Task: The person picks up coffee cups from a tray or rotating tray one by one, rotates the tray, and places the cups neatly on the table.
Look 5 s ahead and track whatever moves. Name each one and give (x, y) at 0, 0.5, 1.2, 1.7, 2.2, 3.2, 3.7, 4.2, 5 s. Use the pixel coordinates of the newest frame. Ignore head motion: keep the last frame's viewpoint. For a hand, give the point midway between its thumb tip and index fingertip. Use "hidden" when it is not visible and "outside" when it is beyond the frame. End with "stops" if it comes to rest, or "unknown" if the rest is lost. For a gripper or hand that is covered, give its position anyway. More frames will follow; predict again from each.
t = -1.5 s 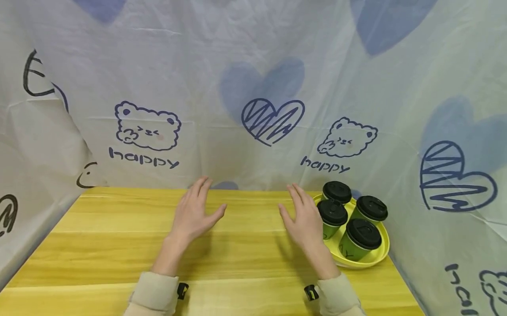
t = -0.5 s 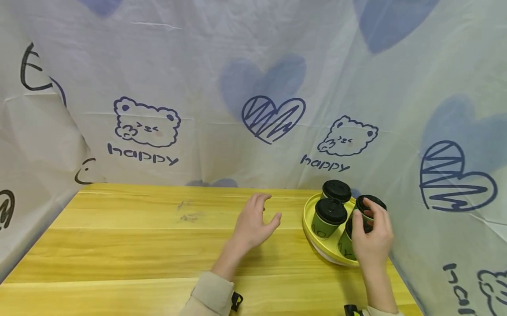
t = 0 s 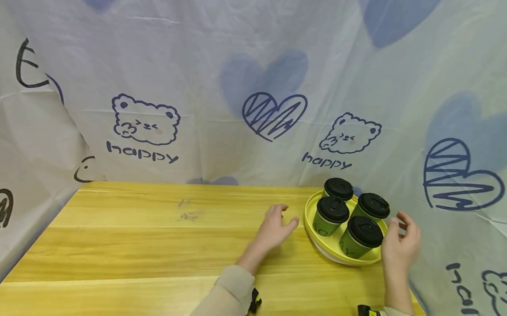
yellow rotating tray: (347, 232) (347, 232) (347, 230) (345, 230) (328, 225) (262, 214) (238, 215) (230, 216) (231, 215)
green coffee cup with black lid: (330, 216) (330, 216) (330, 216) (327, 215) (310, 212) (243, 204) (218, 205) (208, 205) (209, 205)
green coffee cup with black lid: (361, 237) (361, 237) (361, 237) (357, 236) (339, 231) (271, 218) (247, 219) (238, 219) (237, 219)
green coffee cup with black lid: (337, 193) (337, 193) (337, 193) (335, 192) (318, 188) (252, 180) (227, 180) (219, 180) (220, 180)
green coffee cup with black lid: (371, 210) (371, 210) (371, 210) (368, 210) (351, 204) (283, 190) (258, 189) (251, 190) (252, 190)
left hand: (289, 208) (294, 216) (303, 222) (303, 218) (287, 216) (226, 213) (203, 217) (194, 217) (194, 214)
right hand: (388, 212) (394, 225) (382, 239) (380, 240) (362, 233) (297, 214) (274, 212) (266, 213) (267, 208)

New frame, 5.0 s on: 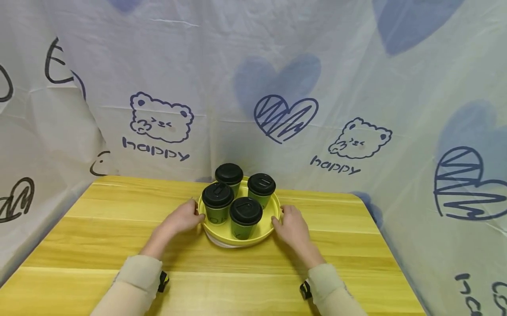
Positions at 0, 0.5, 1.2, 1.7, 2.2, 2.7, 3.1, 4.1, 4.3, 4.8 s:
green coffee cup with black lid: (218, 203) (218, 203) (218, 203) (217, 203) (217, 203) (216, 203) (213, 200) (199, 186) (193, 184) (171, 178)
left hand: (203, 212) (203, 211) (207, 198) (217, 195) (218, 198) (217, 198) (214, 196) (199, 184) (194, 182) (173, 176)

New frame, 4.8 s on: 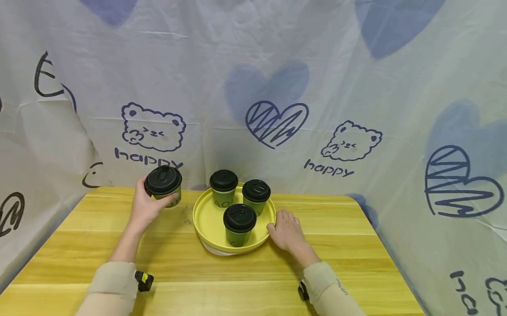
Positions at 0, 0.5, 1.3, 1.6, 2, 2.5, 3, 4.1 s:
green coffee cup with black lid: (165, 186) (146, 189) (126, 197) stops
left hand: (167, 184) (149, 185) (128, 192) (127, 193) (129, 193) (126, 192) (133, 183) (188, 196)

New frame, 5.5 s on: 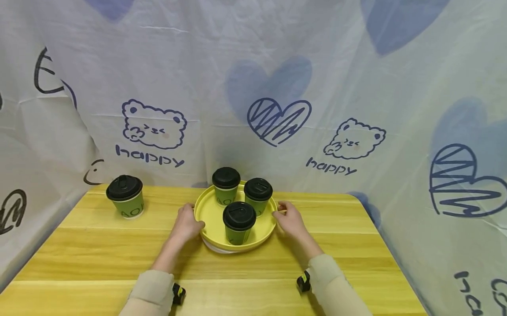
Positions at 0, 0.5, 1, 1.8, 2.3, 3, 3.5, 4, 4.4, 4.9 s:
green coffee cup with black lid: (238, 223) (236, 223) (232, 222) (227, 221) (225, 220) (228, 221) (229, 221) (224, 220) (221, 218) (218, 216)
green coffee cup with black lid: (226, 185) (227, 185) (230, 184) (235, 183) (235, 183) (234, 183) (232, 184) (237, 183) (240, 183) (243, 182)
green coffee cup with black lid: (257, 196) (257, 197) (258, 199) (259, 202) (258, 203) (259, 202) (258, 201) (259, 205) (258, 207) (257, 209)
right hand: (273, 204) (272, 204) (273, 209) (273, 214) (272, 216) (273, 214) (273, 215) (269, 220) (266, 223) (273, 213)

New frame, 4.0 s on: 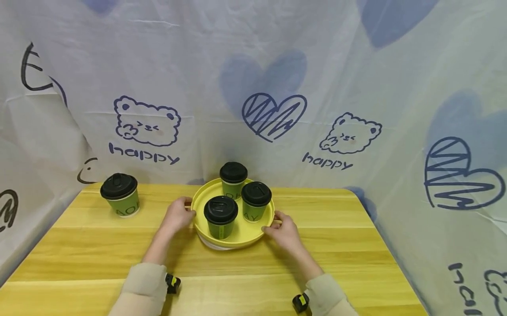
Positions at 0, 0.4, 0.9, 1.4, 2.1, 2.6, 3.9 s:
green coffee cup with black lid: (221, 217) (218, 215) (214, 213) (212, 211) (209, 207) (208, 203) (207, 198)
green coffee cup with black lid: (233, 180) (236, 180) (239, 179) (242, 179) (246, 180) (249, 182) (255, 186)
green coffee cup with black lid: (255, 201) (255, 204) (254, 205) (252, 207) (250, 211) (247, 213) (242, 215)
right hand: (266, 216) (263, 219) (270, 209) (272, 206) (269, 213) (266, 218) (269, 207)

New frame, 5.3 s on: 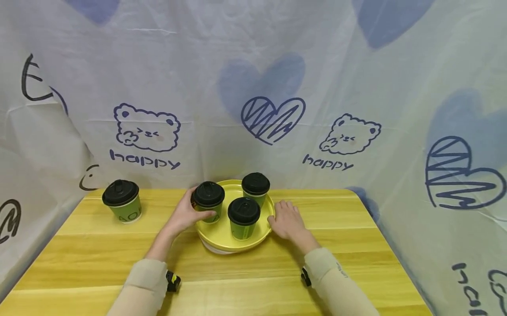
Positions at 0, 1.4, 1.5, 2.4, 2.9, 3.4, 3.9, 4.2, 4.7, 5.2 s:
green coffee cup with black lid: (208, 202) (208, 197) (207, 196) (189, 189) (179, 189) (170, 193) (165, 199) stops
left hand: (208, 197) (207, 195) (207, 194) (189, 187) (179, 187) (171, 189) (167, 195) (165, 197) stops

